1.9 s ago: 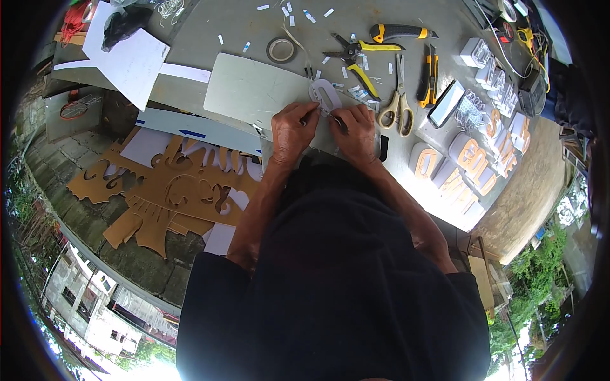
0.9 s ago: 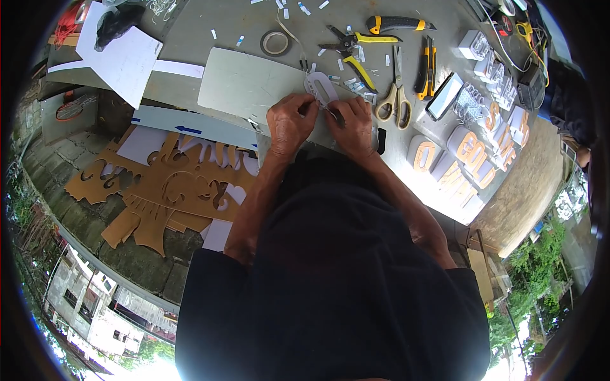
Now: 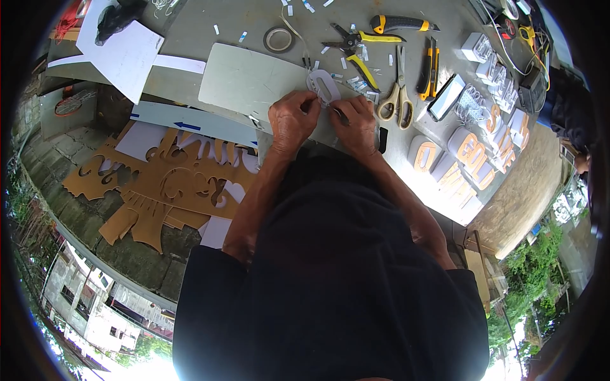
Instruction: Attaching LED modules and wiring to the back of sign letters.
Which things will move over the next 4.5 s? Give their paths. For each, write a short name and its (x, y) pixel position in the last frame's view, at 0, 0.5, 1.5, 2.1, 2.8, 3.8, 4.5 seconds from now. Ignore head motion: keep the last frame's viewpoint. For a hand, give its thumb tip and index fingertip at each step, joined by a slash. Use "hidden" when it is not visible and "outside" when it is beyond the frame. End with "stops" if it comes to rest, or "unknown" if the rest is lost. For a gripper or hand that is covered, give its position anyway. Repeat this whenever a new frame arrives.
left hand: (318, 100)/(313, 96) (317, 99)/(313, 96) (321, 99)/(312, 95) (320, 98)/(311, 95) (319, 99)/(315, 92) (339, 105)/(335, 94) (326, 96)/(324, 92)
right hand: (333, 112)/(334, 107) (331, 110)/(333, 105) (333, 97)/(338, 96) (346, 121)/(350, 111) (345, 96)/(342, 95) (337, 85)/(336, 81) (349, 85)/(350, 80)

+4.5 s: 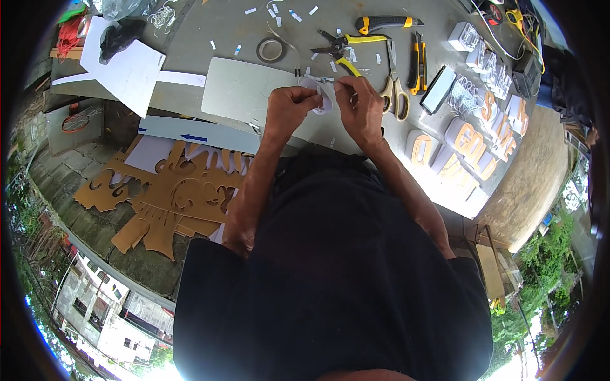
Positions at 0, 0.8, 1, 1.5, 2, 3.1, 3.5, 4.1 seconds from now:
white letter O with LED strip and wires: (318, 95) (321, 105) (320, 104) (319, 104) (319, 104) (321, 105) (326, 108) (328, 111)
left hand: (320, 100)/(318, 96) (322, 107)/(322, 103) (321, 106)/(320, 103) (323, 107)/(321, 103) (323, 107)/(321, 104) (310, 107)/(314, 93) (320, 107)/(330, 91) (322, 106)/(322, 102)
right hand: (340, 86)/(340, 82) (327, 97)/(324, 96) (329, 97)/(326, 95) (328, 99)/(327, 95) (363, 88)/(364, 89) (338, 104)/(339, 94) (335, 107)/(333, 99) (345, 115)/(348, 100)

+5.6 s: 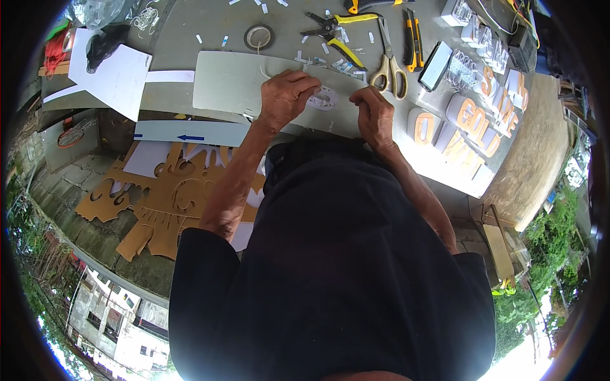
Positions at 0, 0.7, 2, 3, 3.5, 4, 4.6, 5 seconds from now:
left hand: (317, 88)/(318, 85) (304, 84)/(302, 80) (310, 84)/(309, 81) (309, 86)/(310, 81) (310, 84)/(311, 80) (289, 92)/(285, 68) (298, 98)/(300, 73) (307, 91)/(311, 75)
right hand: (353, 104)/(349, 95) (334, 91)/(331, 71) (328, 80)/(324, 69) (326, 84)/(324, 73) (325, 82)/(322, 74) stops

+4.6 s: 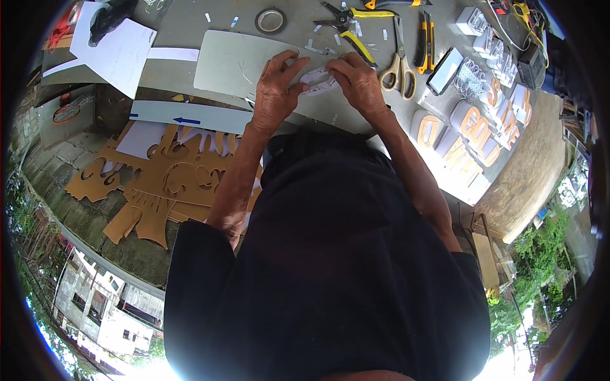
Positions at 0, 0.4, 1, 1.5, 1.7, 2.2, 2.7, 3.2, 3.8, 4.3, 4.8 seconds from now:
left hand: (304, 87)/(309, 61) (314, 80)/(321, 64) (318, 78)/(319, 72) (317, 79)/(319, 73) (318, 78)/(318, 73) (318, 78)/(320, 74) (310, 82)/(321, 68) (293, 71)/(307, 62) (311, 77)/(307, 72) (303, 75)/(306, 69) (303, 80)/(301, 76)

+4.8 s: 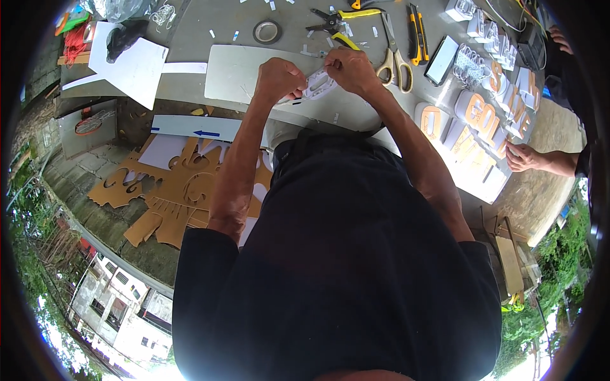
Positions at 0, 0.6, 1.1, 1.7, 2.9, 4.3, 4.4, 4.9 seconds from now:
white letter O with LED strip and wires: (320, 84) (319, 83) (318, 83) (316, 84) (325, 83) (335, 73) (335, 74) (333, 69)
scissors with beige handles: (394, 55) (394, 55) (394, 55) (394, 55) (394, 55) (392, 52) (393, 54) (374, 96)
left hand: (305, 85)/(302, 81) (304, 85)/(303, 83) (303, 88)/(301, 84) (302, 87)/(299, 84) (311, 83)/(302, 86) (336, 65)/(335, 58) stops
right hand: (327, 67)/(327, 64) (327, 67)/(327, 64) (327, 66)/(328, 64) (324, 67)/(325, 66) (309, 100)/(317, 96) (389, 75)/(399, 71) (389, 76)/(399, 73) (368, 111)/(373, 106)

